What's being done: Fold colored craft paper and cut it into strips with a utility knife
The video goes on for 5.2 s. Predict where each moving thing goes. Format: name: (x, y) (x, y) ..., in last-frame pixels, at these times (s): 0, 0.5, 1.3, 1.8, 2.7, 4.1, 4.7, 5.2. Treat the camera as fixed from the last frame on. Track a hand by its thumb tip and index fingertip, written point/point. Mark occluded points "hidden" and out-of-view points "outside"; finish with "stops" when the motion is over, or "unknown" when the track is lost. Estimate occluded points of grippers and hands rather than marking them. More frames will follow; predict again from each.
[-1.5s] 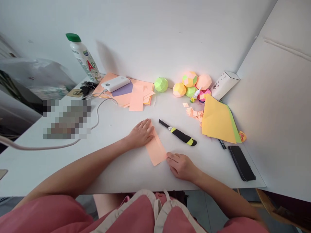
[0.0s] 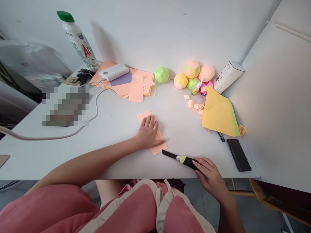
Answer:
black and lime utility knife: (186, 161) (185, 164) (183, 162) (178, 152) (174, 142) (168, 130) (165, 123) (170, 124)
left hand: (164, 140)/(157, 122) (164, 141)/(158, 124) (165, 142)/(159, 124) (165, 142)/(159, 124) (165, 141)/(158, 124) (162, 134)/(154, 116) (162, 134)/(155, 116) (148, 118)/(148, 110)
right hand: (197, 170)/(191, 161) (195, 176)/(189, 166) (191, 171)/(185, 164) (186, 160)/(180, 154) (179, 150)/(175, 143) (173, 136)/(169, 130) (169, 130)/(166, 124) (176, 129)/(171, 124)

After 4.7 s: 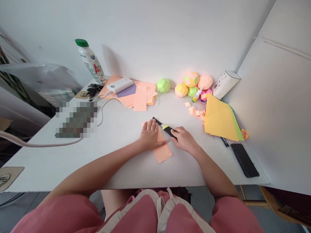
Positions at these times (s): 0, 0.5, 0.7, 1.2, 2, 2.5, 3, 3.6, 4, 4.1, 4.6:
peach paper rectangle: (158, 142) (158, 143) (159, 144) (161, 145) (161, 146) (161, 141) (161, 142) (157, 141) (148, 110) (137, 100) (130, 99)
black and lime utility knife: (168, 130) (173, 131) (173, 130) (182, 124) stops
thin peach paper strip: hidden hidden hidden hidden hidden (165, 138) (173, 130) (198, 116) (196, 117) (195, 118) (192, 120)
left hand: (165, 141)/(158, 124) (152, 127)/(151, 119) (152, 126)/(153, 119) (154, 127)/(152, 123) (154, 128)/(151, 123) (154, 127)/(153, 123) (153, 127)/(150, 122) (151, 126)/(149, 123) (134, 108)/(129, 103) (128, 107)/(121, 104) (138, 114)/(127, 104)
right hand: (173, 137)/(169, 132) (179, 136)/(174, 131) (178, 135)/(175, 130) (186, 129)/(182, 125) (167, 147)/(162, 145) (172, 142)/(163, 139) (178, 135)/(172, 132) (200, 123)/(195, 118) (194, 126)/(189, 124) (193, 126)/(188, 124) (200, 125)/(199, 118)

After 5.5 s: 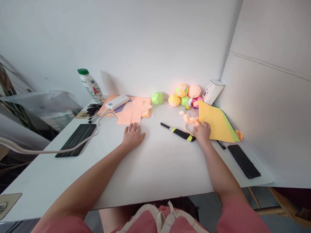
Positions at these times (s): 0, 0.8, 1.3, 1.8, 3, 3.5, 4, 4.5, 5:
black and lime utility knife: (179, 133) (179, 133) (179, 133) (179, 133) (179, 133) (179, 133) (180, 132) (191, 128) (191, 128)
yellow paper sheet: (215, 123) (215, 123) (216, 123) (216, 123) (201, 120) (152, 140) (156, 144) stops
right hand: (195, 127)/(199, 123) (202, 129)/(202, 130) (205, 131)/(206, 132) (202, 130)/(205, 132) (209, 128)/(204, 127) (173, 146)/(179, 147) (184, 135)/(182, 132) (179, 142)/(177, 136) (167, 167)/(159, 162)

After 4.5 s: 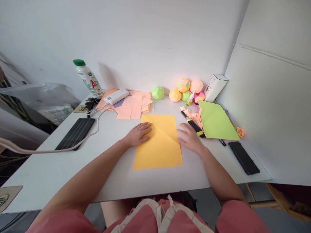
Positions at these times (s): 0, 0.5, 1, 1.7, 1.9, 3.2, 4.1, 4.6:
yellow paper sheet: (158, 140) (157, 140) (159, 134) (168, 139) (170, 137) (167, 140) (176, 154) (174, 152)
left hand: (150, 137)/(152, 128) (150, 137)/(152, 130) (150, 145)/(155, 140) (155, 145)/(156, 148) (156, 150)/(159, 140) (169, 184)/(167, 159) (169, 190)/(164, 162) (167, 186)/(158, 158)
right hand: (179, 138)/(178, 132) (168, 162)/(159, 158) (173, 151)/(166, 149) (174, 147)/(167, 143) (175, 146)/(166, 141) (169, 147)/(158, 144) (168, 155)/(162, 148) (166, 152)/(157, 147)

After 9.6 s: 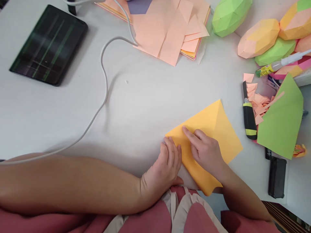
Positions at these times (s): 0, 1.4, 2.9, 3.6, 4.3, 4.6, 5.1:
yellow paper sheet: (207, 144) (207, 145) (209, 148) (210, 151) stops
left hand: (182, 179)/(180, 145) (180, 176)/(170, 145) (169, 132)/(182, 127) (170, 134)/(181, 126) (167, 134)/(181, 125) (166, 132)/(182, 125) (172, 136)/(178, 125)
right hand: (196, 139)/(183, 128) (194, 139)/(183, 126) (193, 137)/(183, 126) (172, 149)/(170, 139) (179, 153)/(174, 144) (179, 153)/(174, 145) (214, 171)/(219, 151)

